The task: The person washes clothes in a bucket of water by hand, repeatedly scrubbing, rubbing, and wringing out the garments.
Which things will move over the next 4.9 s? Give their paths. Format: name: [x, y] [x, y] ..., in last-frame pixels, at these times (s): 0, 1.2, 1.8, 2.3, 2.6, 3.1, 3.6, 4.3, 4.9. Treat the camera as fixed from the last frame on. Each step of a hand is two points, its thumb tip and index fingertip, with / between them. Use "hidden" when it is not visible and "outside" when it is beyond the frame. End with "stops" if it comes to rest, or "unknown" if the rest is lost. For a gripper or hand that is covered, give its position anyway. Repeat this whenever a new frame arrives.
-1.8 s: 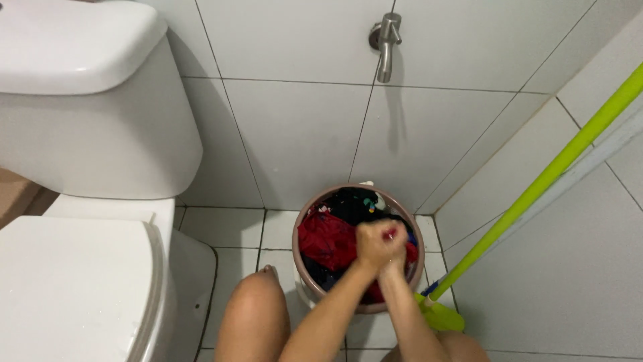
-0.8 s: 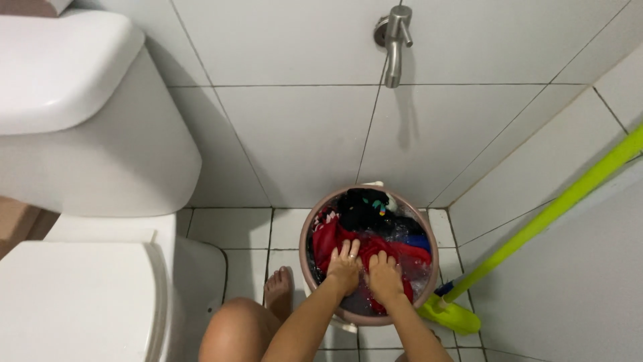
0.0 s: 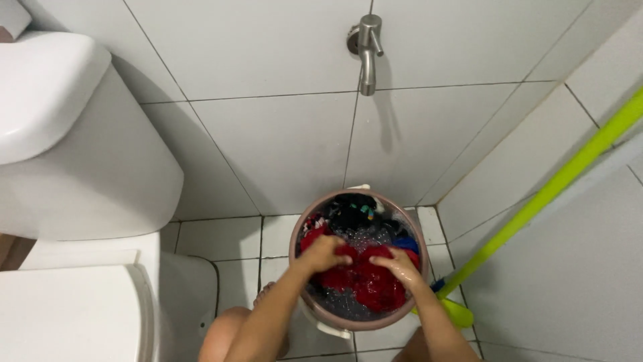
red garment: [364, 269] [361, 258] [369, 244] [346, 262] [364, 274] [385, 278] [367, 263] [356, 274] [368, 271]
left hand: [348, 269]/[345, 251] [393, 252]/[368, 222] [340, 211]/[342, 194] [410, 231]/[398, 236] [382, 229]/[372, 222] [374, 286]/[372, 255] [377, 241]/[374, 229] [444, 301]/[416, 292] [383, 228]/[367, 200]
right hand: [371, 265]/[374, 258] [394, 215]/[375, 219] [418, 226]/[401, 213] [396, 232]/[382, 231] [383, 229]/[372, 230] [397, 247]/[400, 236] [378, 270]/[401, 234] [417, 218]/[394, 221] [393, 233]/[381, 235]

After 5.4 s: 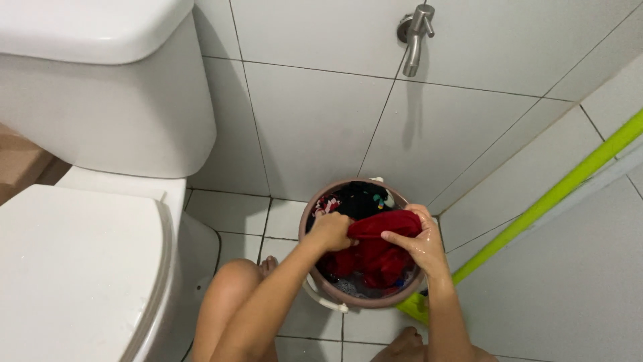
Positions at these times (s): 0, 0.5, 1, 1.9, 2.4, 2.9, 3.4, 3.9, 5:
red garment: [376, 246] [361, 220] [356, 242] [377, 247] [373, 249] [380, 250] [375, 239] [366, 245] [379, 244]
left hand: [356, 245]/[356, 231] [335, 176]/[337, 157] [424, 255]/[416, 252] [357, 206]/[348, 197] [356, 270]/[360, 259] [353, 246]/[342, 221] [382, 205]/[371, 202] [414, 252]/[409, 251] [355, 234]/[352, 217]
right hand: [386, 232]/[398, 213] [386, 241]/[390, 221] [417, 224]/[403, 222] [413, 221]/[412, 221] [390, 233]/[391, 207] [395, 220]/[402, 209] [402, 207]/[387, 201] [402, 225]/[391, 229] [435, 217]/[458, 188]

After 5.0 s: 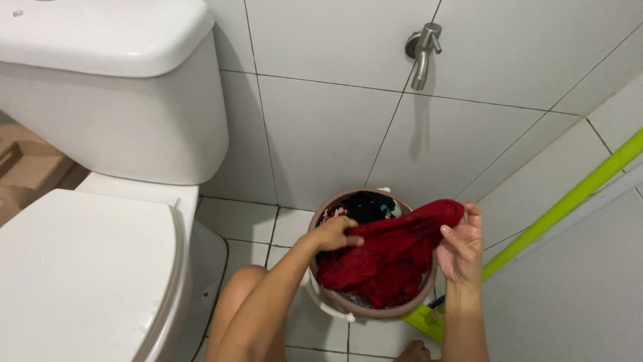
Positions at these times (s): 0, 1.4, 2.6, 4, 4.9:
red garment: [387, 253] [381, 268] [419, 254] [385, 207] [392, 252]
left hand: [364, 244]/[361, 227] [402, 225]/[396, 215] [402, 226]/[399, 218] [361, 191]/[366, 165] [379, 231]/[373, 227]
right hand: [443, 228]/[466, 201] [409, 233]/[400, 230] [521, 215]/[487, 207] [437, 224]/[435, 214] [425, 241]/[425, 225]

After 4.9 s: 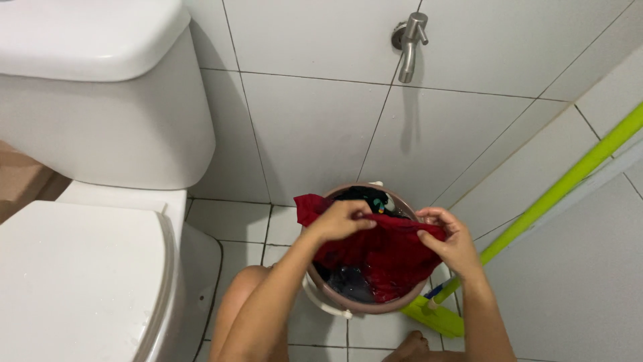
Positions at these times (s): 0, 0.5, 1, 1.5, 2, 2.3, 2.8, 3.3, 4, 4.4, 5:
red garment: [387, 246] [367, 247] [367, 247] [365, 243] [349, 239] [347, 239] [352, 242] [351, 243] [353, 240] [352, 244] [348, 240]
left hand: [373, 225]/[367, 221] [367, 226]/[355, 214] [364, 222]/[345, 206] [345, 218]/[341, 208] [395, 217]/[385, 212] [410, 231]/[400, 230] [385, 239]/[372, 235] [364, 266]/[363, 259] [361, 269]/[367, 256] [403, 223]/[395, 230] [397, 215]/[390, 218]
right hand: [420, 233]/[419, 218] [391, 256]/[397, 251] [408, 232]/[408, 230] [409, 255]/[412, 247] [410, 214]/[397, 209] [396, 221]/[383, 223] [388, 234]/[383, 242] [377, 270]/[375, 260] [381, 265]/[382, 255] [402, 230]/[389, 230] [384, 238]/[380, 237]

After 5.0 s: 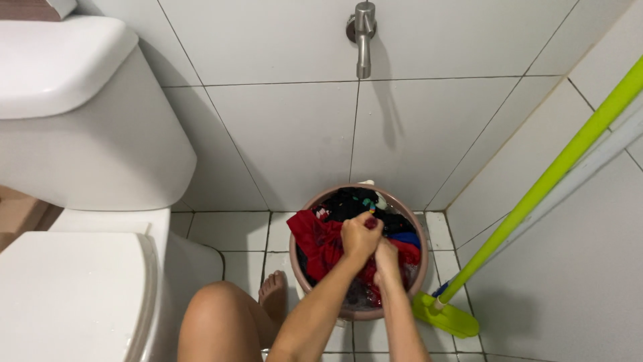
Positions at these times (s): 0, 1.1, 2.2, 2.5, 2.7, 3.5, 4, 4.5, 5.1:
red garment: [340, 247] [359, 253] [353, 264] [350, 263] [350, 258] [336, 249] [359, 262] [346, 255] [335, 256]
left hand: [382, 220]/[376, 223] [348, 227]/[351, 230] [364, 240]/[369, 224] [344, 250]/[337, 247] [343, 235]/[341, 225] [384, 232]/[380, 233] [351, 271]/[353, 254] [360, 219]/[355, 207] [408, 302]/[393, 304]
right hand: [380, 241]/[376, 241] [387, 239]/[388, 238] [366, 242]/[364, 233] [376, 258]/[373, 249] [374, 253]/[367, 243] [381, 235]/[368, 241] [380, 249]/[383, 229] [355, 251]/[357, 225] [392, 225]/[382, 242]

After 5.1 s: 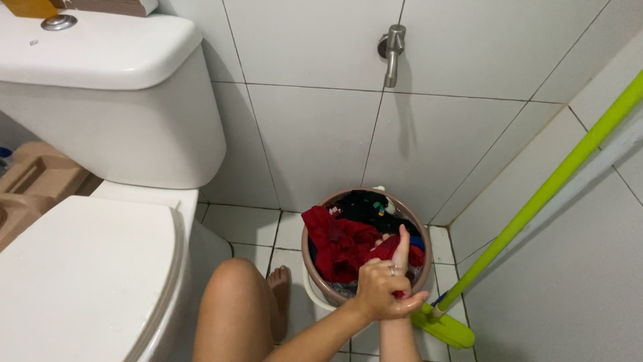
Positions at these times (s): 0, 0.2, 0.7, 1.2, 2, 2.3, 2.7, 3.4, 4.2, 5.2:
red garment: [350, 246] [343, 243] [361, 257] [376, 227] [348, 249] [352, 250] [375, 256] [369, 231] [357, 252] [373, 222]
left hand: [417, 286]/[403, 288] [395, 231]/[391, 243] [382, 249]/[367, 232] [435, 173]/[415, 177] [409, 234]/[400, 233] [386, 229]/[381, 226] [361, 252]/[368, 210] [348, 170]/[352, 166] [389, 232]/[383, 230] [365, 179]/[361, 163]
right hand: [402, 227]/[392, 241] [395, 237]/[383, 242] [393, 225]/[381, 221] [381, 223]/[390, 208] [406, 238]/[384, 230] [386, 236]/[375, 235] [389, 227]/[385, 226] [399, 238]/[397, 223] [389, 219]/[377, 216] [416, 229]/[407, 212]

